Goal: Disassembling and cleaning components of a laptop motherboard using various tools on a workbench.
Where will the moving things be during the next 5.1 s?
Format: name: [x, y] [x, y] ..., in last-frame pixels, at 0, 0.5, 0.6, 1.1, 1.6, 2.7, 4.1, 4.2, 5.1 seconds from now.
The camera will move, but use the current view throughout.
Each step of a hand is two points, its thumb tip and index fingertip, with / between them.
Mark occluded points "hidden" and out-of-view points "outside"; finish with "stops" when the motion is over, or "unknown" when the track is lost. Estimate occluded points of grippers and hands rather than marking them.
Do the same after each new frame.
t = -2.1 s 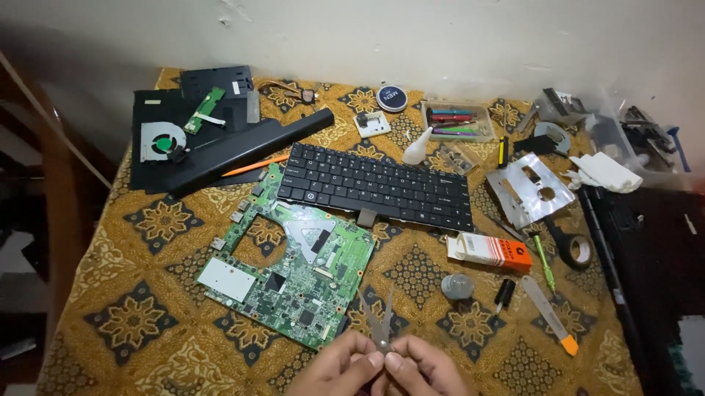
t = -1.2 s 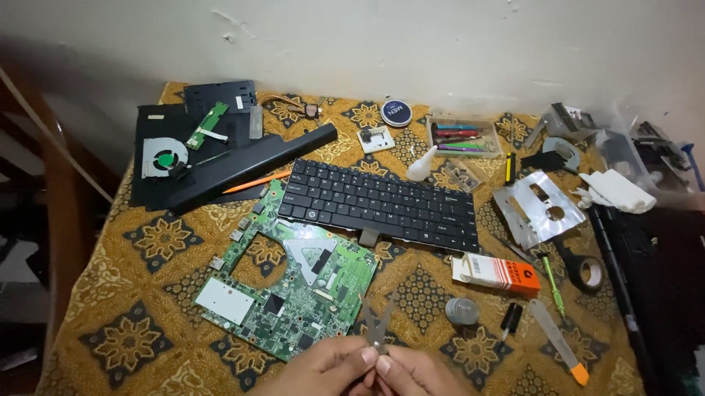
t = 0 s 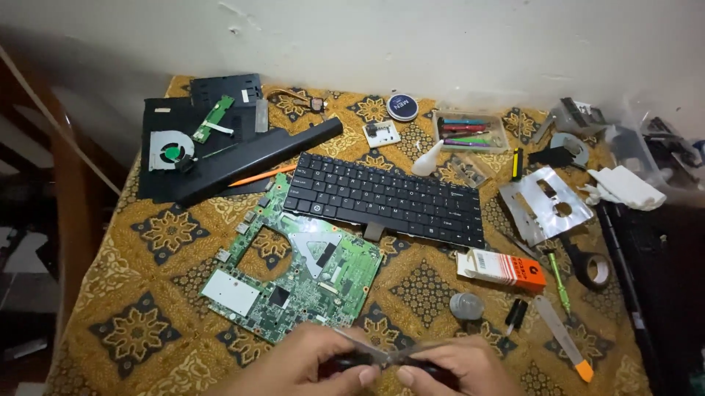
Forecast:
scissors with black and pink handles: [390, 359] [387, 377] [387, 363] [386, 352] [374, 350] outside outside outside [413, 388]
left hand: [379, 368]/[385, 381] [381, 380]/[383, 369] [376, 365]/[372, 365] [372, 357]/[373, 363] [377, 368]/[382, 356] outside/[373, 359] outside outside [358, 364]/[371, 355]
right hand: [395, 370]/[386, 366] [393, 377]/outside [395, 367]/[375, 386] [398, 362]/[398, 378] [385, 364]/[382, 383] outside/[455, 381] [468, 383]/[462, 391] [474, 390]/[462, 376] outside/[437, 391]

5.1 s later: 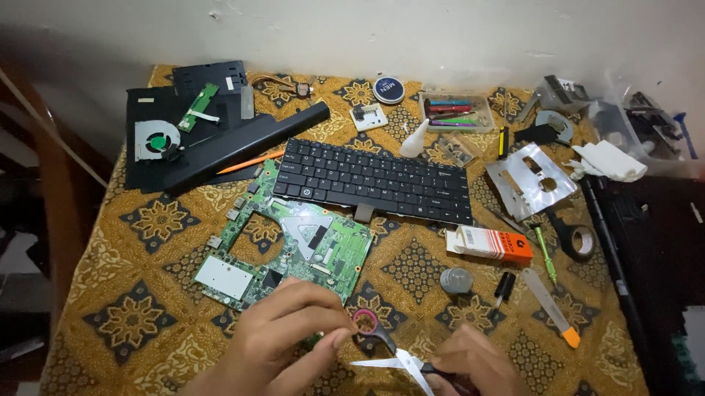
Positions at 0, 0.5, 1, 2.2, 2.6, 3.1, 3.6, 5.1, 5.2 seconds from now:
scissors with black and pink handles: [403, 361] [398, 357] [389, 361] [406, 311] [389, 309] [381, 308] [393, 303] [359, 271] [361, 273]
left hand: [344, 333]/[357, 325] [365, 342]/[373, 333] [372, 317]/[361, 374] [389, 323]/[368, 278] [387, 314]/[382, 307] [374, 309]/[365, 279] [347, 296]/[334, 258] [345, 272]/[340, 258] [346, 273]/[341, 257]
right hand: [424, 372]/[426, 362] [424, 364]/[422, 348] [376, 333]/[377, 319] [407, 321]/[400, 318] [395, 314]/[392, 312] [388, 312]/[385, 309] [401, 306]/[399, 301] unknown

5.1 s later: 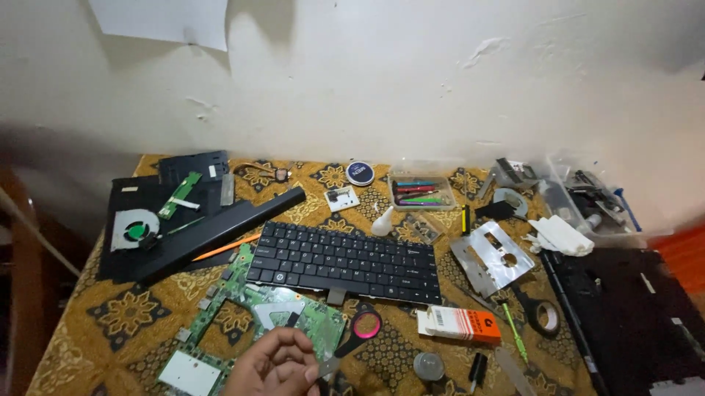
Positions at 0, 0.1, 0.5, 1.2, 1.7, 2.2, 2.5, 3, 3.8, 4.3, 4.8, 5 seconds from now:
scissors with black and pink handles: [329, 363] [330, 366] [331, 379] outside outside outside stops
small clear glass bottle: [428, 367] [428, 367] [428, 367] [428, 367] [428, 367] [428, 367] [428, 367] [422, 382] [373, 371] [377, 378] [396, 375] [394, 356]
black bottle cap with brush: [478, 370] [478, 370] [478, 370] [478, 370] [478, 370] [478, 370] [474, 353] [477, 382] [414, 366] [419, 389] [458, 369] [464, 388]
left hand: [316, 363]/[311, 346] [317, 365]/[313, 345] [321, 377]/[313, 364] outside outside outside outside/[423, 348] outside/[433, 368] outside/[394, 344] outside/[392, 361] outside/[409, 356] [393, 377]/[405, 341]

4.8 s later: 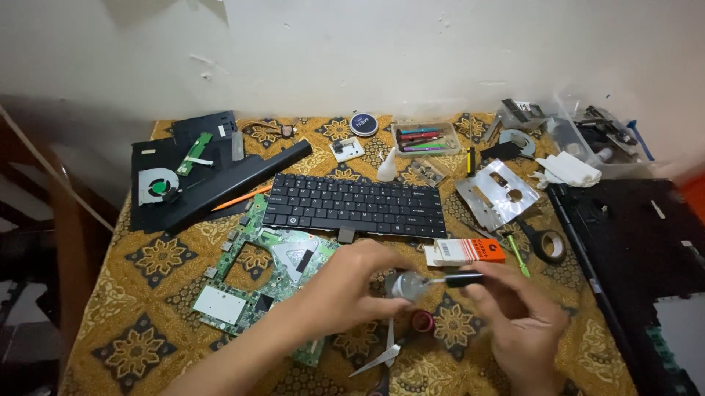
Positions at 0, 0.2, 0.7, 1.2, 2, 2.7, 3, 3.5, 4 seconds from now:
scissors with black and pink handles: [391, 352] [391, 352] [391, 352] [389, 352] [389, 350] [392, 353] [392, 360] [397, 370] [386, 371]
black bottle cap with brush: [463, 279] [469, 299] [403, 322] [396, 318] [398, 322] [396, 329] [405, 331] [409, 347] [393, 362]
left hand: [409, 306]/[417, 270] [403, 293]/[413, 263] [390, 298]/[392, 257] [381, 379]/[369, 366] [382, 381]/[370, 355] [376, 391]/[373, 356] outside/[374, 361] outside outside
right hand: [470, 290]/[476, 269] [473, 306]/[476, 284] [409, 329]/[400, 306] [409, 324]/[399, 306] [409, 327]/[398, 309] [413, 332]/[404, 313] [419, 340]/[414, 314] [417, 353]/[409, 328] [399, 370]/[392, 346]

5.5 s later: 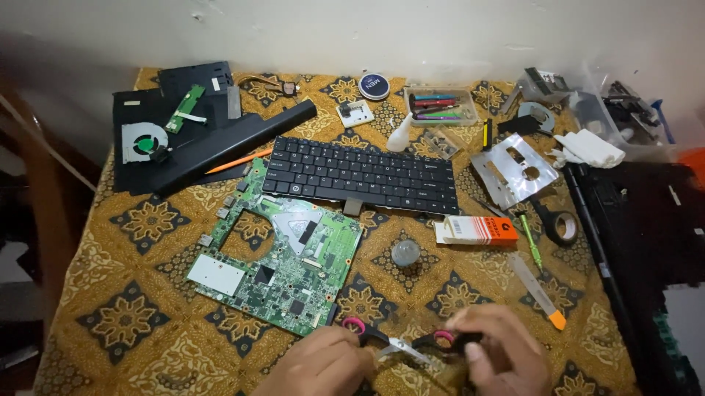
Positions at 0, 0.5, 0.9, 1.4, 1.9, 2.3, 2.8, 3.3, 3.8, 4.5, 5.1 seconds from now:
scissors with black and pink handles: [399, 345] [413, 372] [400, 388] [380, 394] [397, 388] [406, 394] [392, 391] [405, 376] [406, 374] [422, 367] [510, 320]
black bottle cap with brush: [465, 340] [451, 374] [447, 385] hidden hidden hidden hidden hidden hidden hidden hidden
left hand: [387, 381]/[377, 370] outside/[375, 372] [371, 332]/[366, 351] [407, 326]/[388, 347] [396, 314]/[388, 343] [406, 319]/[401, 345] [404, 311]/[400, 340] [386, 295]/[386, 320] [387, 308]/[376, 334] [393, 317]/[373, 342] [376, 306]/[378, 264]
right hand: [468, 339]/[452, 330] [443, 377]/[423, 366] [434, 391]/outside [399, 338]/[389, 362] [434, 309]/[426, 354] [437, 307]/[431, 349] [440, 298]/[434, 345] [466, 295]/[453, 340] [462, 310]/[451, 350] [471, 307]/[453, 350] [542, 287]/[524, 265]

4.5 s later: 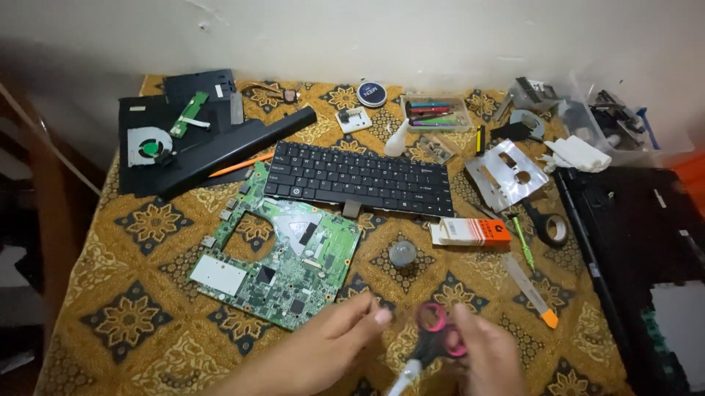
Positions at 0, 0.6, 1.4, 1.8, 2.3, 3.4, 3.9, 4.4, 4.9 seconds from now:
scissors with black and pink handles: [416, 362] [500, 315] [497, 314] [497, 314] [497, 314] [497, 314] [497, 314] [509, 302] hidden
small clear glass bottle: [402, 254] [402, 254] [402, 250] [396, 245] [374, 243] [368, 219] [321, 126] [331, 86] [330, 85]
black bottle cap with brush: hidden hidden [424, 231] [411, 241] [396, 237] [387, 208] [314, 113] [334, 70] [332, 67]
left hand: [389, 313]/[370, 338] [372, 303]/[373, 264] [399, 264]/[401, 245] [396, 262]/[408, 231] [383, 261]/[394, 235] [373, 233]/[380, 201] [328, 139]/[335, 122] [338, 101]/[333, 89] [253, 195]/[250, 191]
right hand: [464, 304]/[447, 347] [530, 283]/[514, 263] [411, 238]/[410, 228] [422, 262]/[407, 241] [381, 251]/[406, 236] [382, 223]/[390, 195] [431, 245]/[429, 225] [466, 326]/[461, 313] [423, 287]/[422, 282]

